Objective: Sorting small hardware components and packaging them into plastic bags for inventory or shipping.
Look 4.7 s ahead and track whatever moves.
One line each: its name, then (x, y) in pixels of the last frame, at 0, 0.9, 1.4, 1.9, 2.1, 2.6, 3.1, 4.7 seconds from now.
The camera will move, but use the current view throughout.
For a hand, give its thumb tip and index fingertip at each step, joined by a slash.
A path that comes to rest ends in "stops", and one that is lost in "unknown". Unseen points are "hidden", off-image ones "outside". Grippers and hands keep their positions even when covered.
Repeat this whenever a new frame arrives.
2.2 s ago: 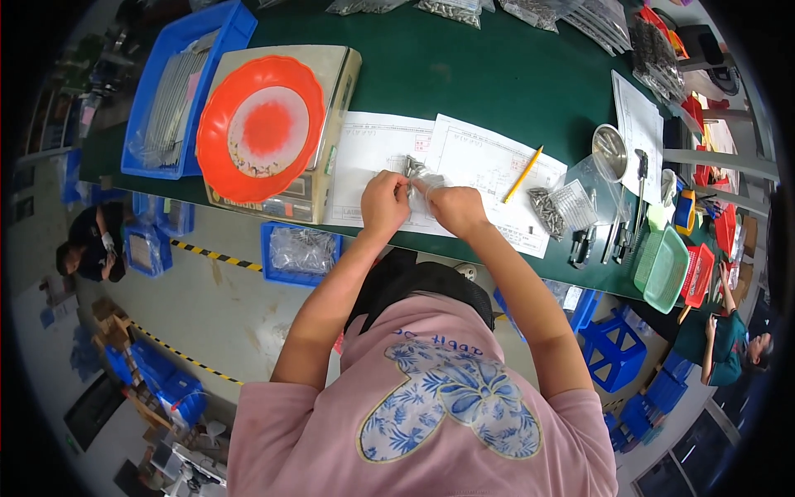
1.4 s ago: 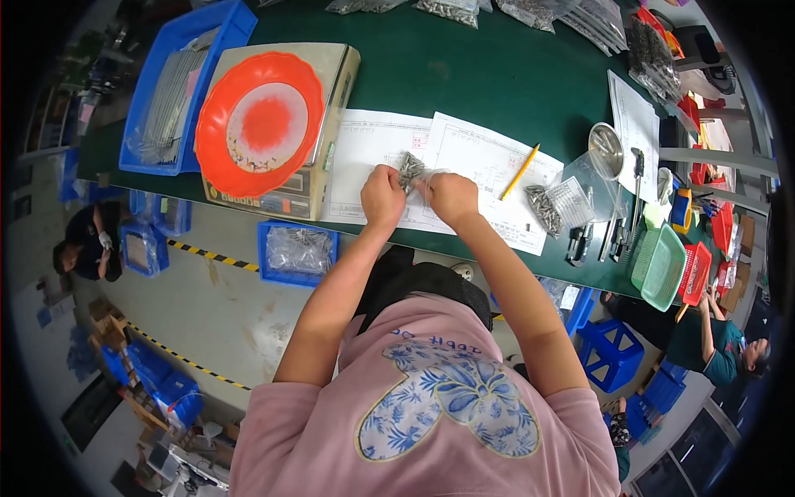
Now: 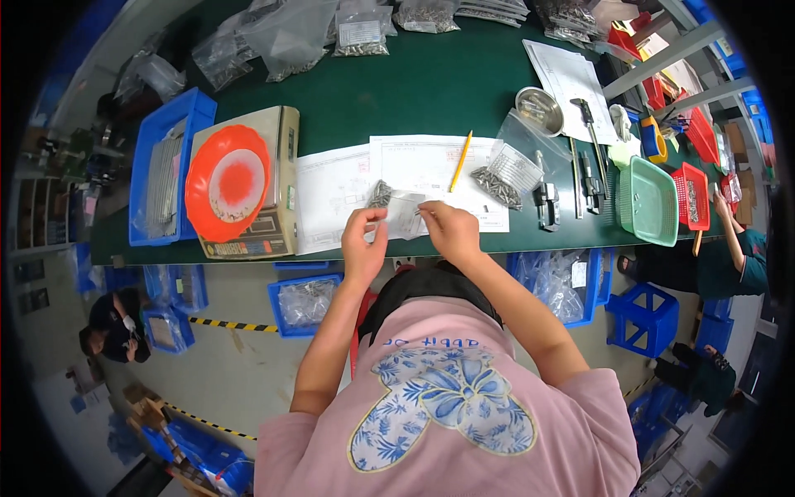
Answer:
thin black gauge tool: hidden (564, 308) (544, 326) (531, 319) (522, 311) (536, 306) (531, 306) (527, 306)
small metal pin: hidden (538, 319) (526, 324) (518, 318) (517, 313) (514, 309) (506, 308) hidden
left hand: (386, 223)/(384, 213) (533, 318)/(539, 314) (518, 328)/(519, 319) (510, 322)/(515, 316) (507, 316)/(513, 312) (506, 312)/(510, 307) (498, 311)/(499, 304) unknown
right hand: (423, 214)/(424, 209) (554, 313)/(560, 301) (551, 324)/(561, 325) (538, 318)/(547, 316) (530, 311)/(546, 311) (527, 310)/(546, 306) stops

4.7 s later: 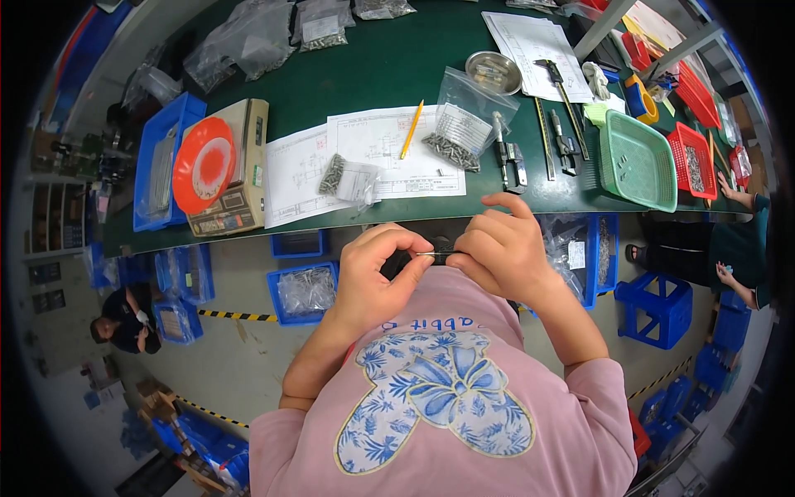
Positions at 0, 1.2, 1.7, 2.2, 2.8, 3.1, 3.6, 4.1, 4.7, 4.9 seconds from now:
thin black gauge tool: (450, 253) (438, 266) (433, 269) (433, 253) (431, 263) (434, 261) (434, 265) (434, 254) (423, 254) (419, 253)
small metal pin: hidden hidden (427, 269) (421, 252) (422, 263) hidden hidden hidden hidden hidden
right hand: (450, 259)/(468, 247) (446, 272)/(453, 263) (441, 272)/(443, 275) (446, 249)/(445, 259) (441, 272)/(442, 263) (443, 264)/(449, 254) (441, 271)/(442, 265) (443, 262)/(444, 254) (442, 253)/(443, 244) (441, 260)/(440, 251)

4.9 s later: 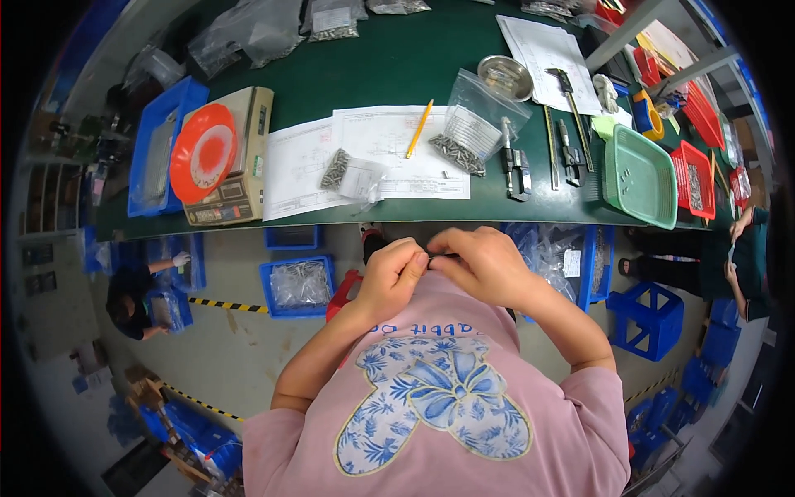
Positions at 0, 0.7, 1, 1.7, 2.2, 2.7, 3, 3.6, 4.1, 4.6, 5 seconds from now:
small clear bag of metal pins: (352, 175) (352, 175) (352, 175) (352, 175) (352, 175) (352, 175) (363, 177) (376, 175) (365, 181) (357, 181) (345, 180)
folded paper label: (360, 179) (360, 179) (360, 179) (360, 179) (360, 179) (360, 179) (366, 180) (383, 175) (398, 210) (382, 127) (382, 127)
thin black gauge tool: (425, 256) (412, 254) (370, 248) hidden hidden hidden hidden hidden hidden hidden hidden
red plastic stool: (344, 293) (344, 293) (344, 293) (344, 293) (376, 319) (386, 285) (393, 255) stops
left hand: (425, 256)/(419, 267) (398, 242)/(388, 257) (362, 238)/(344, 264) (398, 296)/(383, 310) (365, 266)/(368, 277) (324, 189)/(325, 183) (349, 165)/(349, 157) (362, 164)/(361, 158) (356, 165)/(358, 162) (345, 159)/(334, 160) (336, 149)/(322, 150)
right hand: (446, 264)/(446, 255) (407, 254)/(415, 249) (363, 251)/(373, 248) (404, 314)/(408, 310) (388, 301)/(388, 301) (375, 259)/(373, 255) (401, 246)/(395, 246) (395, 187)/(408, 193) (409, 227)/(418, 238) (380, 209)/(382, 206) (366, 199)/(372, 198)

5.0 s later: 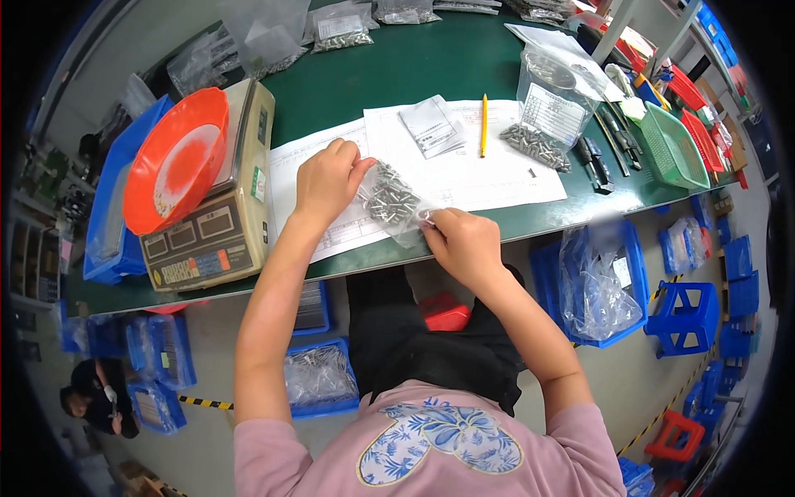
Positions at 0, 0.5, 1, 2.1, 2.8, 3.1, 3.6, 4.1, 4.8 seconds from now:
small metal pin: hidden hidden (445, 299) (451, 312) (446, 312) (447, 312) (453, 315) stops
left hand: (374, 163)/(353, 167) (368, 261)/(373, 263) (437, 294)/(453, 298) (447, 313)/(448, 308) (444, 312)/(444, 310) (445, 312)/(445, 310) (450, 314)/(450, 312) stops
right hand: (428, 229)/(435, 226) (421, 228)/(432, 224) (451, 304)/(451, 293) (474, 321)/(484, 314) (473, 324)/(490, 315) (477, 328)/(495, 315) (479, 327)/(493, 316) (471, 329)/(491, 323) (470, 325)/(485, 317)

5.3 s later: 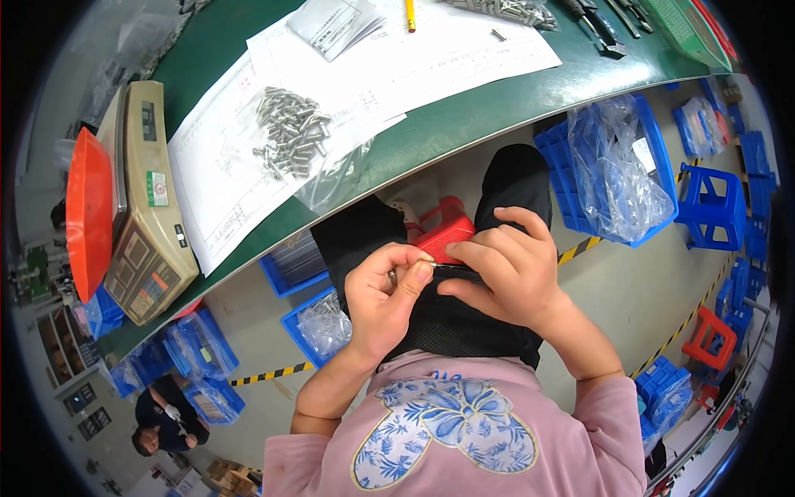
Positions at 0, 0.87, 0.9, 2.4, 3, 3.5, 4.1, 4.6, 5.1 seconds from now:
thin black gauge tool: (457, 266) (459, 260) (460, 258) (437, 264) (430, 265) hidden hidden (481, 255) (445, 257)
left hand: (428, 265)/(429, 260) (434, 257)/(432, 255) (432, 258)/(431, 255) (421, 245)/(428, 278) (402, 241)/(419, 281) (382, 250)/(399, 266) (408, 248)/(421, 248) (415, 236)/(430, 242) (414, 242)/(428, 248)
right hand: (449, 272)/(464, 258) (454, 270)/(457, 249) (452, 270)/(456, 249) (441, 272)/(443, 257) (429, 268)/(432, 256) (369, 164)/(374, 153) (426, 257)/(423, 251) (479, 258)/(484, 247) (466, 257)/(464, 255)

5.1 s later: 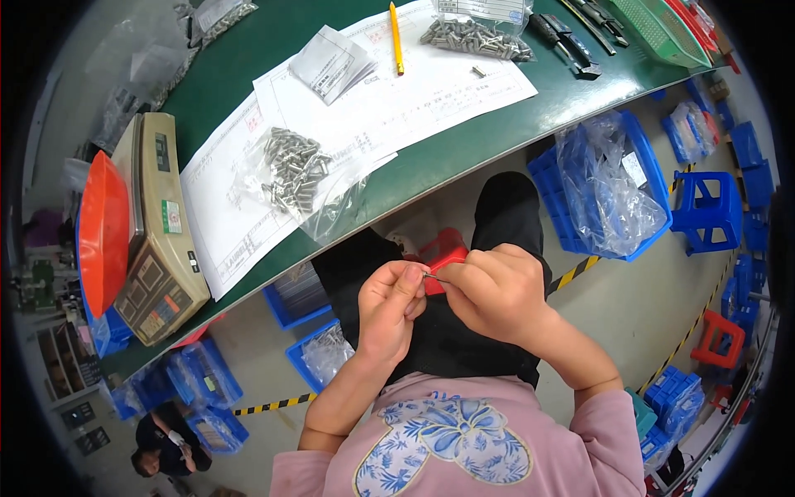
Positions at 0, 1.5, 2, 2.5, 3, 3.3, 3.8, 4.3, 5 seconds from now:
small metal pin: (425, 275) (418, 278) (415, 279) (417, 282) (415, 282) (417, 286) (417, 288) (421, 289) (424, 294)
left hand: (410, 266)/(424, 271) (411, 278)/(416, 277) (409, 279)/(412, 282) (411, 280)/(414, 284) (408, 281)/(409, 288) (410, 285)/(410, 290) (410, 285)/(411, 291) (415, 286)/(416, 292) (419, 288)/(421, 307)
right hand: (458, 278)/(456, 275) (441, 288)/(455, 279) (440, 282)/(456, 280) (440, 289)/(450, 282) (442, 288)/(456, 277) (446, 292)/(456, 278) stops

